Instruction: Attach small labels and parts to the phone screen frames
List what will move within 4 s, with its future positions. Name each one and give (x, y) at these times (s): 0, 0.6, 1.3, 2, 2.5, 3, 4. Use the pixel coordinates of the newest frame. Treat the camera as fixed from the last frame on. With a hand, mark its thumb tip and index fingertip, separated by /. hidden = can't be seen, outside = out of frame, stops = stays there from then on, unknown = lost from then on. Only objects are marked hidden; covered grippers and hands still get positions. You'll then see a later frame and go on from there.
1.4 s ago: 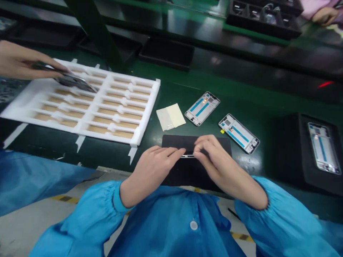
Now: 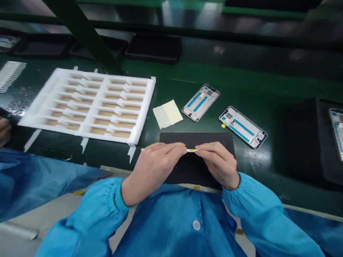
phone screen frame with blue strips: (180, 151) (180, 149) (164, 160) (165, 160) (163, 159) (172, 155) (169, 159)
left hand: (181, 152)/(186, 151) (180, 154)/(186, 148) (160, 146)/(166, 145) (162, 146)/(166, 146) (161, 146)/(166, 146) (168, 158)/(175, 151) (158, 163)/(165, 160)
right hand: (203, 156)/(194, 153) (201, 155)/(188, 150) (161, 127)/(161, 130) (164, 125)/(164, 128) (168, 126)/(178, 119) (180, 156)/(183, 148) (169, 160)/(163, 159)

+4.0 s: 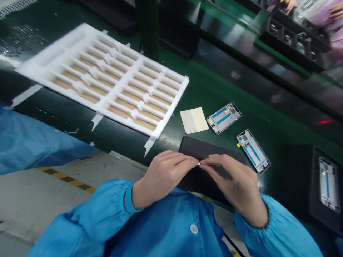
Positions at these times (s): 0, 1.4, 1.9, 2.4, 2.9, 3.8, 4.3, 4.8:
phone screen frame with blue strips: (192, 163) hidden (73, 76) (91, 78) (91, 78) hidden hidden hidden
phone screen frame with blue strips: (328, 184) hidden hidden outside (249, 159) (193, 153) (190, 157) (194, 159)

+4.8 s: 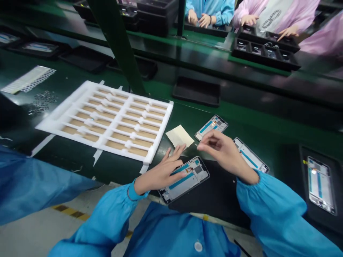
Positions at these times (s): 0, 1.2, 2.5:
phone screen frame with blue strips: (183, 179) (179, 172) (204, 179)
left hand: (187, 175)/(181, 175) (177, 170)/(171, 171) (202, 182)/(206, 181)
right hand: (198, 145)/(200, 142) (175, 144)/(179, 141) (221, 185)/(223, 187)

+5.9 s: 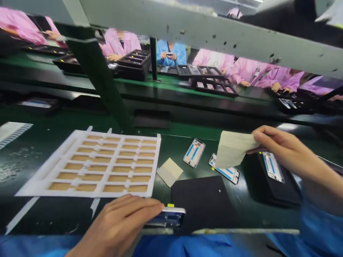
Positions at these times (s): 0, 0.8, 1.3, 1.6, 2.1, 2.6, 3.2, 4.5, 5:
phone screen frame with blue strips: (155, 218) (228, 184) (216, 164) (213, 163) (212, 167) (212, 167) (226, 183) (222, 170) (223, 168)
white sheet with rows of small labels: (234, 148) (223, 146) (226, 144) (228, 144) (227, 145) (228, 145) (231, 145) (220, 145) (226, 149)
left hand: (145, 213)/(162, 210) (230, 176)/(233, 178) (222, 158)/(223, 159) (218, 159)/(219, 160) (217, 162)/(219, 162) (218, 163)/(219, 162) (225, 184)/(229, 181) (224, 164)/(226, 164) (228, 163)/(229, 161)
right hand: (254, 133)/(253, 143) (223, 148)/(220, 144) (228, 147)/(225, 147) (221, 150)/(219, 152) (223, 151)/(222, 152) (228, 150)/(227, 151) (236, 161)/(236, 161) (216, 141)/(213, 142) (225, 132)/(226, 132)

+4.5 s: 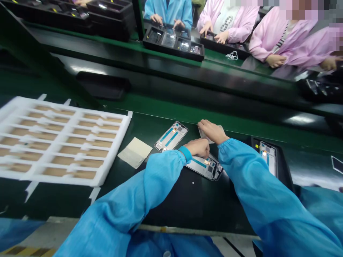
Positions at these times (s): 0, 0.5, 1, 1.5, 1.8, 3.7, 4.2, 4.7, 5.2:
phone screen frame with blue strips: (199, 165) (200, 163) (157, 209) (148, 222) (147, 220) outside outside outside outside
phone screen frame with blue strips and yellow tab: (214, 166) (214, 166) (214, 166) (214, 166) (214, 166) (214, 166) (214, 166) (214, 166) (208, 162)
white sheet with rows of small labels: (206, 134) (215, 138) stops
left hand: (204, 158)/(207, 159) (208, 158)/(210, 156) (159, 211)/(165, 205) (146, 224)/(153, 216) (144, 226)/(153, 215) outside unknown
right hand: (203, 128)/(199, 129) (213, 117)/(216, 118) (175, 197)/(171, 180) (162, 216)/(151, 202) (160, 223)/(158, 225) unknown

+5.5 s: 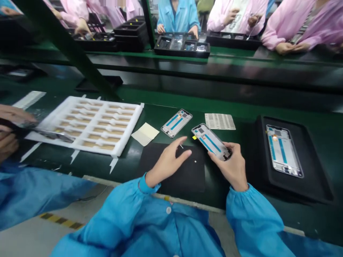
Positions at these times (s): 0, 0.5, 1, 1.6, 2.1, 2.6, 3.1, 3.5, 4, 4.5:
phone screen frame with blue strips: (176, 123) (178, 121) (169, 124) (167, 168) (173, 174) (183, 174) (193, 172) (196, 174) (189, 182) (136, 161)
phone screen frame with blue strips and yellow tab: (211, 143) (219, 147) stops
left hand: (187, 148)/(184, 135) (171, 117)/(170, 118) (157, 125)/(155, 125) (150, 175)/(147, 170) (151, 180)/(160, 176) (162, 181)/(170, 182) (172, 174)/(180, 173) (173, 172)/(180, 165) (165, 178)/(171, 169) (123, 161)/(125, 152)
right hand: (211, 154)/(225, 146) (219, 155)/(229, 144) (179, 138)/(184, 127) (174, 173)/(161, 159) (169, 176)/(177, 153) (182, 179)/(189, 157) (193, 184)/(199, 164) (195, 189)/(201, 170) (187, 199)/(192, 179) (182, 152)/(182, 149)

